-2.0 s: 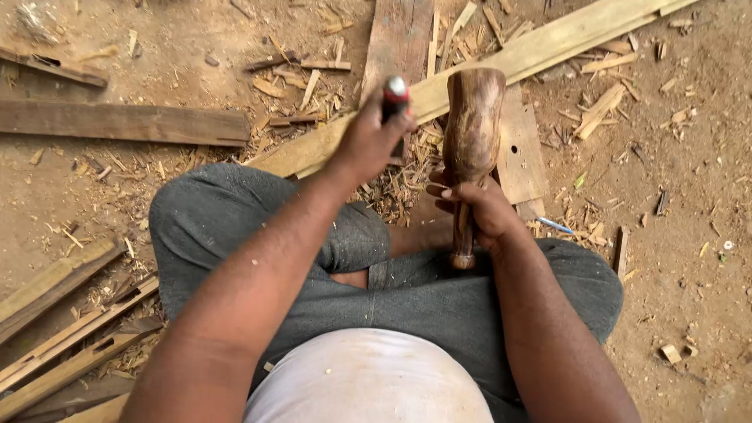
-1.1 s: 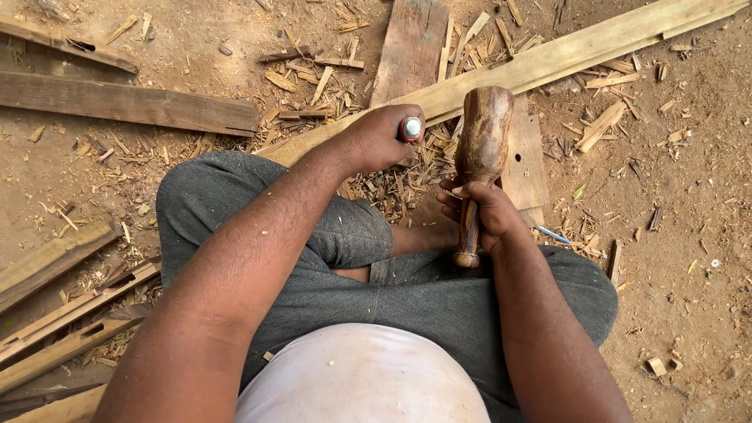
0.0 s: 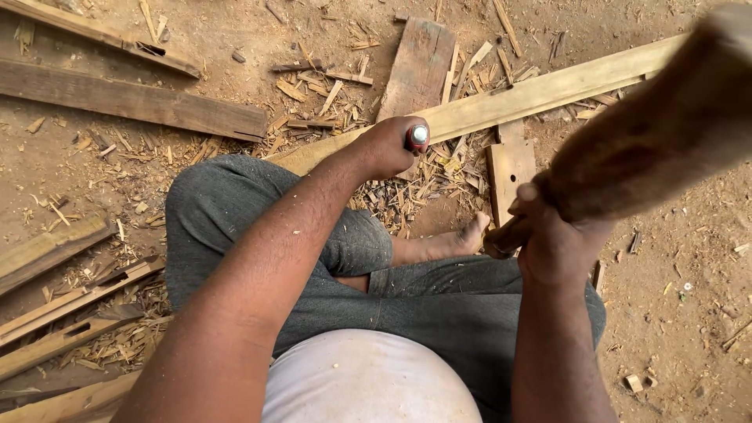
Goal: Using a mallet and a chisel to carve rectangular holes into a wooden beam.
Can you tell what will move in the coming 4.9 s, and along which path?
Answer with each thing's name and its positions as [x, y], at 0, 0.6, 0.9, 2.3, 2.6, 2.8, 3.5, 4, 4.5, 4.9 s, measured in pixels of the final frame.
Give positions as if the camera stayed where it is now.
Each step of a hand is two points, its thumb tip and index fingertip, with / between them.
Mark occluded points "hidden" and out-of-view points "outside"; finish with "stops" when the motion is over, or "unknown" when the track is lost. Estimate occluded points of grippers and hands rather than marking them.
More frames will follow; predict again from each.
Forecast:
wooden mallet: [629, 147] [527, 225] [707, 279] [524, 194] [523, 189] [532, 180] [546, 164] [493, 190] [502, 180] [503, 180]
chisel with red and black handle: [416, 139] [404, 134] [425, 137] [414, 131] [414, 134] [409, 130] [408, 152] [385, 118] [388, 143] [390, 147]
left hand: [410, 159]/[419, 151] [407, 151]/[414, 141] [417, 154]/[427, 149] [413, 155]/[422, 143] [411, 155]/[421, 144] [406, 156]/[418, 146] [404, 171]/[414, 161] [398, 134]/[393, 113] [397, 161]/[407, 149] [400, 161]/[405, 150]
right hand: [526, 191]/[551, 183] [489, 256]/[500, 239] [675, 274]/[705, 244] [515, 191]/[501, 197] [513, 188]/[496, 199] [508, 195]/[500, 203] [453, 208]/[499, 164] [475, 210]/[475, 218] [483, 198]/[482, 207] [483, 196]/[484, 207]

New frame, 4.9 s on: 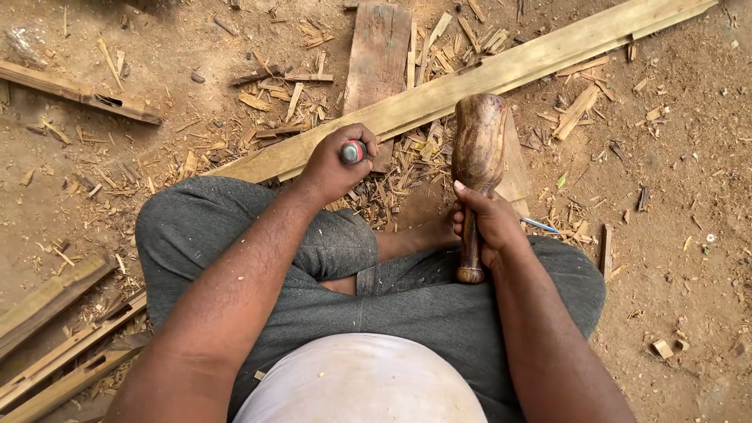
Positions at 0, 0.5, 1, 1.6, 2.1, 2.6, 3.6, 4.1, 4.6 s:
wooden mallet: [477, 167] [477, 167] [564, 111] [712, 173] [647, 120] [486, 204] [354, 100] [488, 202] [650, 153]
chisel with red and black handle: [354, 153] [355, 154] [375, 150] [369, 159] [367, 156] [363, 137] [347, 148] [353, 155] [369, 140]
left hand: [368, 165]/[369, 154] [367, 168]/[370, 156] [385, 167]/[385, 159] [378, 171]/[378, 163] [382, 171]/[380, 163] [375, 152]/[379, 137] [360, 165]/[361, 155] [367, 168]/[368, 161] [379, 155]/[380, 145]
right hand: [458, 186]/[463, 197] [458, 187]/[463, 195] [482, 188]/[507, 157] [553, 207]/[595, 171] [500, 207]/[570, 148] [465, 247]/[487, 199] [375, 171]/[396, 99] [437, 260]/[460, 230] [522, 242]/[555, 226]

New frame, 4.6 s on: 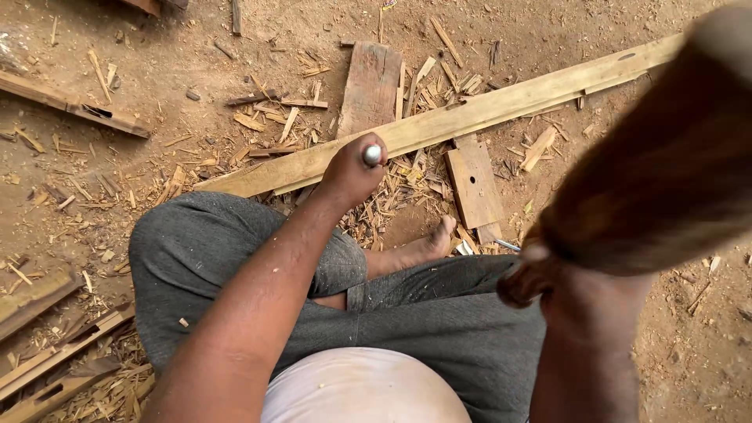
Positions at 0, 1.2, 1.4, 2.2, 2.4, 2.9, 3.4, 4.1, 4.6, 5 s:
wooden mallet: [646, 176] [493, 188] [480, 158] [393, 156] [388, 155] [493, 217] [536, 185] [492, 205] [487, 205] [546, 181]
chisel with red and black handle: [371, 155] [342, 155] [342, 159] [348, 159] [349, 160] [353, 160] [372, 154] [390, 121] [409, 139] [414, 141]
left hand: [380, 170]/[381, 161] [352, 171]/[356, 158] [355, 174]/[358, 161] [383, 180]/[375, 151] [359, 166]/[360, 155] [372, 171]/[372, 163] [380, 168]/[380, 160] [404, 131]/[404, 101] [419, 164]/[420, 148] [416, 165]/[422, 154]
right hand: [535, 252]/[562, 239] [458, 227]/[468, 206] [436, 217]/[490, 157] [357, 212]/[426, 104] [412, 196]/[430, 148] [460, 248]/[467, 234] [446, 228]/[475, 209] [482, 206]/[473, 215] [476, 205]/[465, 216] [491, 211]/[502, 201]

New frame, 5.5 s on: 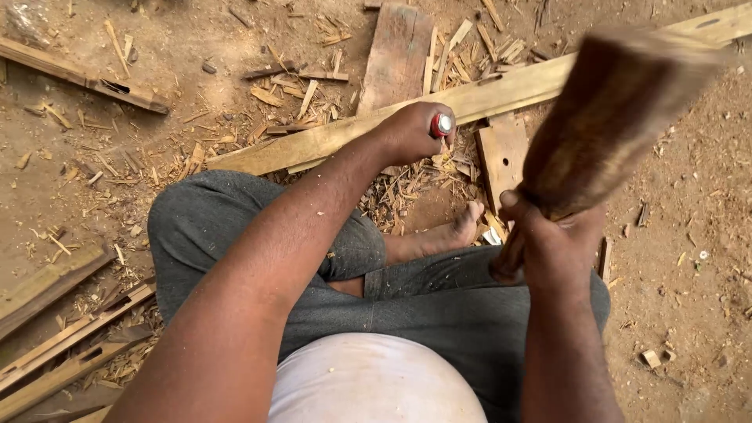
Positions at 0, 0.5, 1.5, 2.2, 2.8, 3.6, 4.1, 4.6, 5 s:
wooden mallet: [587, 147] [532, 176] [508, 186] [560, 255] [562, 269] [570, 264] [575, 269] [581, 261] [582, 258]
chisel with red and black handle: [441, 126] [438, 133] [381, 130] [324, 85] [339, 151] [331, 119] [362, 137] [360, 115] [370, 119]
long pale wooden beam with mortises: [484, 98] [484, 98] [484, 98] [484, 98] [486, 127] [486, 138] [482, 141] [457, 129] [457, 129]
left hand: [435, 155]/[445, 146] [434, 157]/[443, 147] [395, 148]/[392, 137] [343, 85]/[331, 64] [345, 179]/[335, 156] [359, 134]/[353, 116] [375, 149]/[374, 129] [399, 127]/[390, 116] [407, 135]/[406, 118]
right hand: [495, 211]/[525, 180] [482, 201]/[505, 193] [482, 202]/[478, 209] [527, 287]/[549, 267] [531, 293]/[552, 278] [537, 288]/[560, 281] [543, 289]/[564, 281] [549, 286]/[567, 286] [550, 283]/[569, 278]

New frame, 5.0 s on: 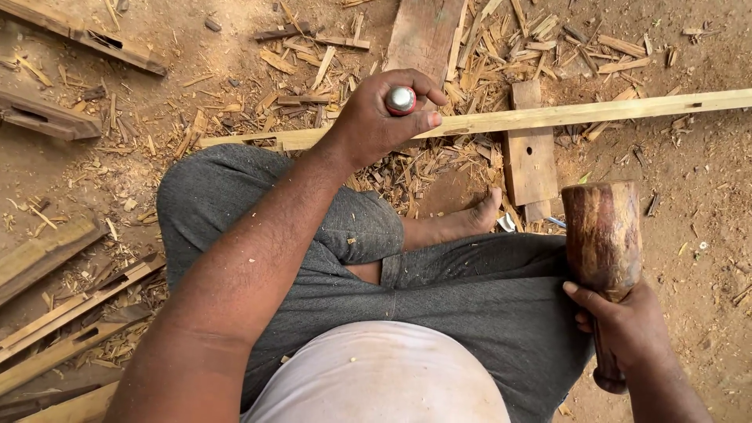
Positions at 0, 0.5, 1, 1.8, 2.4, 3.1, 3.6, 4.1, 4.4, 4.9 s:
wooden mallet: [604, 264] [608, 264] [604, 252] [470, 154] [517, 192] [522, 196] [584, 226] [578, 276] [554, 288] [569, 297]
chisel with red and black handle: [401, 102] [399, 115] [404, 126] [376, 107] [356, 95] [477, 207] [565, 193] [536, 273] [518, 288] [531, 292]
left hand: [440, 122]/[439, 104] [440, 131]/[439, 118] [436, 140]/[438, 126] [437, 151]/[432, 131] [377, 65]/[374, 63] [512, 178]/[493, 156] unknown
right hand: [568, 288]/[587, 284] [573, 286]/[590, 281] [563, 283]/[595, 265] [482, 208]/[523, 135] [490, 225]/[495, 222] [504, 225]/[481, 205] [575, 221]/[542, 193] [546, 306]/[528, 288] [529, 317]/[517, 297] [539, 326]/[528, 299]

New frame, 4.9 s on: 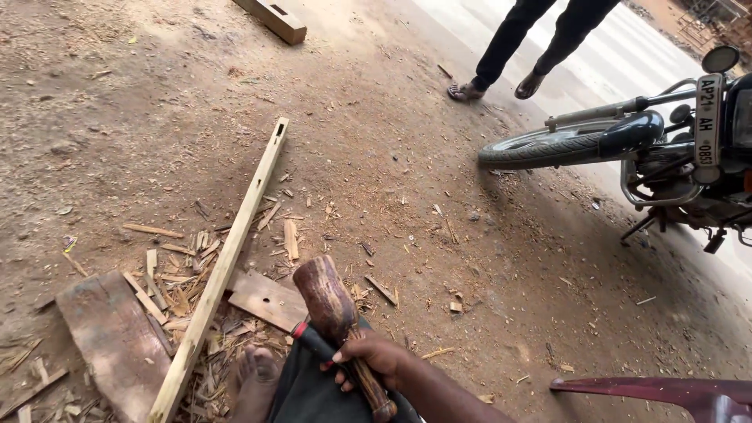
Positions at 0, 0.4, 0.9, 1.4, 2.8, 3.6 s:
wooden mallet: [336, 320] [337, 322] [368, 299] [368, 291] [309, 352] [278, 348]
chisel with red and black handle: [317, 345] [320, 349] [352, 325] [355, 316] [294, 393] [219, 405]
left hand: [265, 352]/[251, 341] outside outside outside/[162, 402] [265, 392]/[273, 378] [234, 398]/[232, 392]
right hand: [339, 357]/[328, 348] [340, 353]/[333, 357] [366, 331]/[355, 332] [370, 320]/[360, 320] [319, 394]/[305, 368] [281, 368]/[270, 372]

